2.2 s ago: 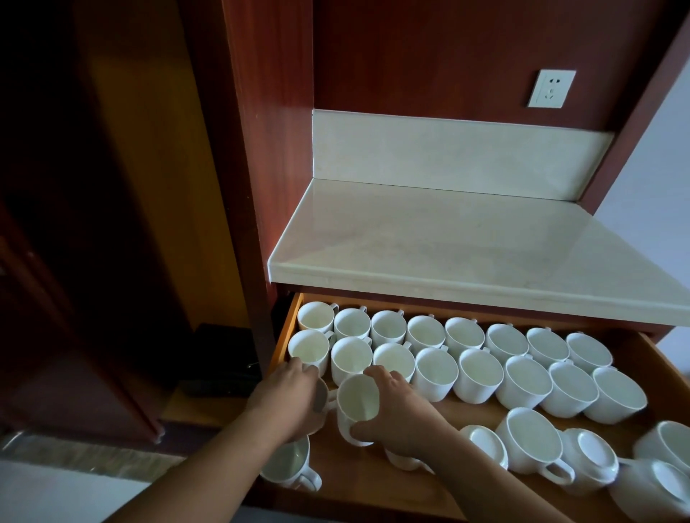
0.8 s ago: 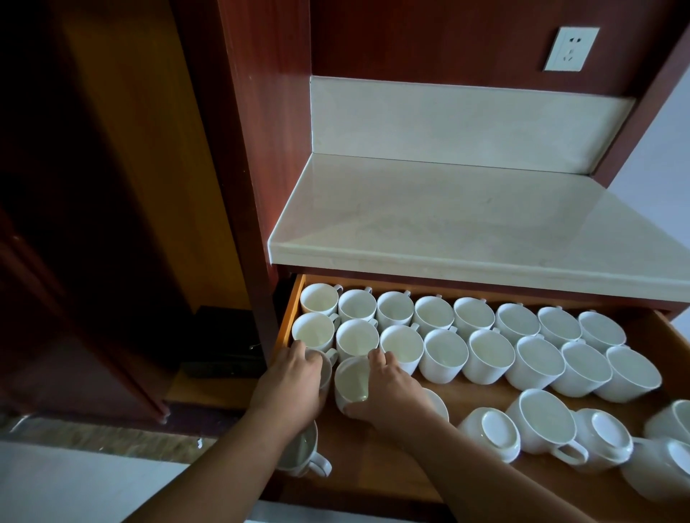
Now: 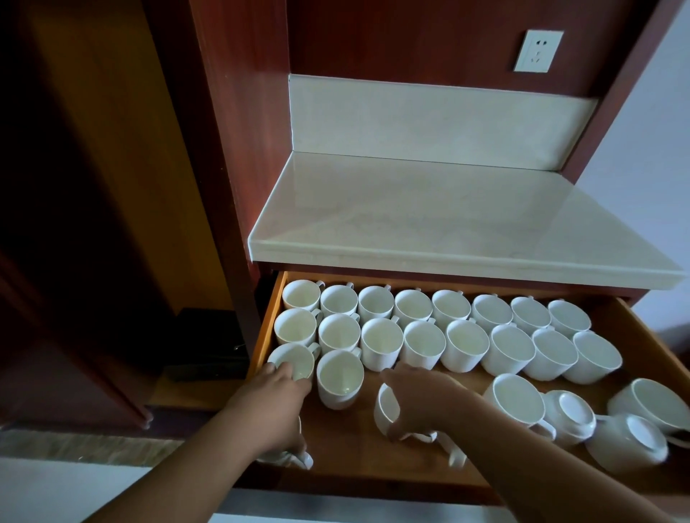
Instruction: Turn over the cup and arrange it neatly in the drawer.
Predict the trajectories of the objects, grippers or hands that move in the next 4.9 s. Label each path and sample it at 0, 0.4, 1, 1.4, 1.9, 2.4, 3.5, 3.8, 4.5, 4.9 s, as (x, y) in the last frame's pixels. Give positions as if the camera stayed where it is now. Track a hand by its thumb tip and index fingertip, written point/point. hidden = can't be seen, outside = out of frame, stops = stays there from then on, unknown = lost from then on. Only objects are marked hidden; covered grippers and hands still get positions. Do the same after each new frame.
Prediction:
white ceramic cup: (397, 411) (400, 407) (411, 399) (417, 397) (417, 398) (424, 394) (424, 394) (424, 394) (424, 394) (398, 395)
white ceramic cup: (453, 440) (453, 440) (453, 440) (453, 440) (453, 440) (453, 440) (497, 333) (480, 313) (471, 345) (457, 390)
white ceramic cup: (279, 443) (279, 440) (310, 442) (320, 442) (314, 443) (309, 440) stops
left hand: (312, 457)/(309, 396) (300, 459)/(311, 393) (347, 458)/(323, 417) (360, 453)/(335, 414) (351, 469)/(337, 407) (359, 428)/(349, 404) (479, 375)/(463, 330) (465, 302)/(448, 305) (460, 366)/(437, 337) (393, 410)/(416, 362)
right hand: (388, 434)/(383, 379) (388, 433)/(384, 377) (407, 421)/(393, 370) (409, 422)/(387, 362) (407, 420)/(391, 358) (444, 386)/(455, 376) (494, 330)/(469, 321) (473, 305)/(477, 285) (455, 370)/(459, 317) (445, 409)/(450, 365)

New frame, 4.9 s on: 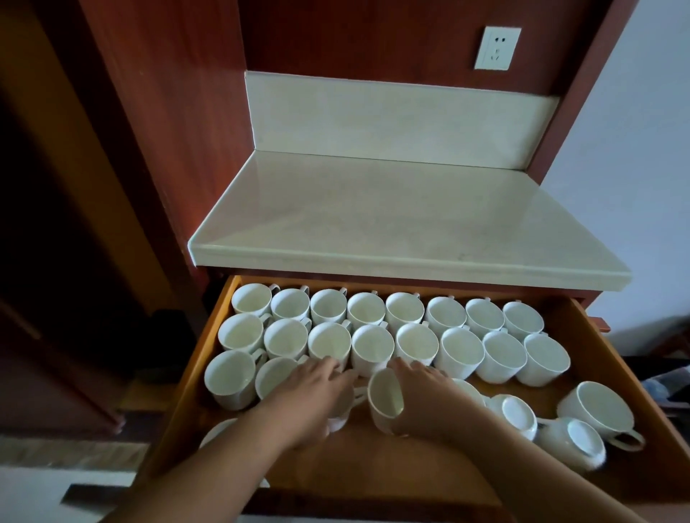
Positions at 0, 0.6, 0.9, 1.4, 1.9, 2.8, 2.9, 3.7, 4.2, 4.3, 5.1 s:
white ceramic cup: (331, 404) (336, 391) (335, 391) stops
white ceramic cup: (464, 400) (464, 400) (464, 400) (464, 400) (464, 400) (471, 417) (465, 417) (485, 417) (485, 417) (477, 418) (447, 396)
white ceramic cup: (510, 418) (510, 418) (510, 418) (510, 418) (510, 418) (526, 419) (533, 406) (554, 318) (548, 381) (542, 400) (507, 416)
left hand: (329, 419)/(357, 369) (339, 390)/(341, 363) (321, 406)/(334, 388) (311, 422)/(322, 418) (421, 390)/(423, 365) (480, 434)/(473, 385) (475, 437)/(467, 386) (559, 311)/(520, 301) (492, 402)/(498, 353) (462, 431)/(490, 382) (460, 404)/(437, 374)
right hand: (379, 418)/(392, 371) (378, 414)/(388, 358) (366, 409)/(389, 372) (361, 400)/(387, 362) (464, 362)/(466, 345) (523, 432)/(506, 390) (529, 416)/(514, 375) (539, 348)/(539, 272) (530, 390)/(532, 344) (527, 411)/(524, 361) (492, 432)/(497, 388)

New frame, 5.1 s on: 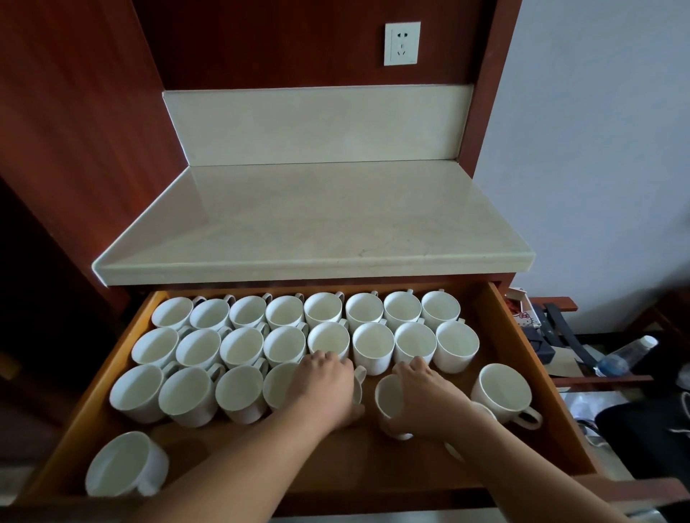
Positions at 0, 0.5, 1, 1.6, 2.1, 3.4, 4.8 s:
white ceramic cup: (398, 405) (386, 393) (383, 390) stops
white ceramic cup: (471, 430) (471, 430) (471, 430) (471, 430) (471, 430) (452, 351) (439, 390)
white ceramic cup: (501, 393) (501, 393) (501, 393) (501, 393) (504, 393) (527, 395) (503, 387)
left hand: (357, 398)/(340, 370) (340, 407)/(350, 377) (320, 413)/(331, 410) (383, 405)/(385, 386) (367, 398)/(386, 404) (473, 355)/(440, 325) (455, 414)/(439, 370)
right hand: (382, 422)/(397, 379) (368, 407)/(385, 370) (365, 406)/(386, 365) (415, 372)/(424, 342) (498, 384)/(483, 350) (485, 328)/(482, 329) (478, 390)/(504, 365)

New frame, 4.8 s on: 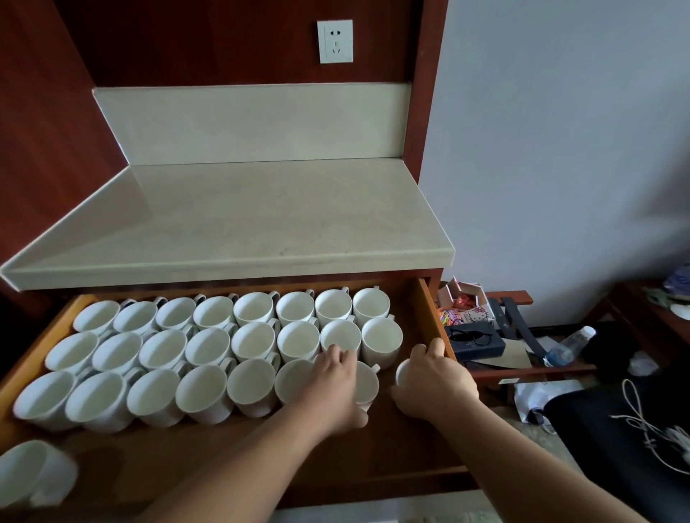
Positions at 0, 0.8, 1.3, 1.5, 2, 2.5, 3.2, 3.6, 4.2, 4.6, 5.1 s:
white ceramic cup: (415, 381) (399, 392) (396, 384) stops
white ceramic cup: (34, 476) (34, 476) (34, 476) (34, 476) (34, 476) (34, 476) (34, 476) (46, 469) (47, 464) (52, 461) (67, 446)
left hand: (364, 409)/(353, 367) (365, 401)/(349, 355) (324, 428)/(334, 415) (324, 425)/(336, 412) (326, 418)/(336, 408) (271, 347)/(278, 341) outside outside outside outside/(16, 442) (2, 459)/(9, 433)
right hand: (390, 384)/(421, 359) (384, 410)/(390, 355) (379, 398)/(398, 355) (376, 390)/(398, 346) (378, 396)/(407, 359) (334, 324)/(336, 314) (20, 470)/(62, 476) (14, 489)/(39, 497) (14, 494)/(15, 497) (35, 466)/(47, 466) (20, 473)/(23, 472)

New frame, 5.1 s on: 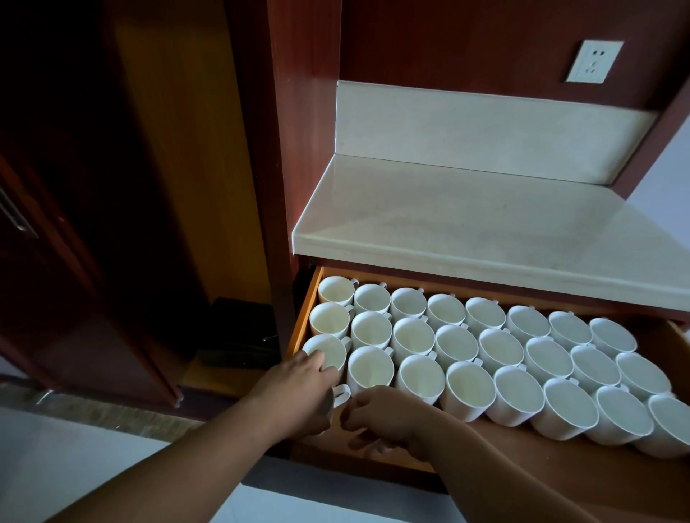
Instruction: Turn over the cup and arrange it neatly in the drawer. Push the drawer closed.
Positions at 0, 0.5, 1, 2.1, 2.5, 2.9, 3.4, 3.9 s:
white ceramic cup: (310, 403) (308, 397) (328, 297) stops
wooden drawer: (487, 390) (487, 390) (487, 390) (513, 356) (498, 319) (508, 317) (509, 317) (499, 298)
left hand: (329, 407)/(328, 384) (329, 406)/(324, 383) (466, 469)/(437, 455) (505, 401)/(447, 397) (484, 342)/(437, 343) (435, 329)/(411, 308) (416, 319)/(335, 309) (411, 293)/(341, 285)
right hand: (350, 425)/(342, 424) (352, 424)/(344, 419) (533, 438)/(541, 447) (579, 416)/(605, 420) (550, 356)/(574, 363) (587, 359)/(619, 332) (598, 356)/(674, 367) (580, 321)/(651, 332)

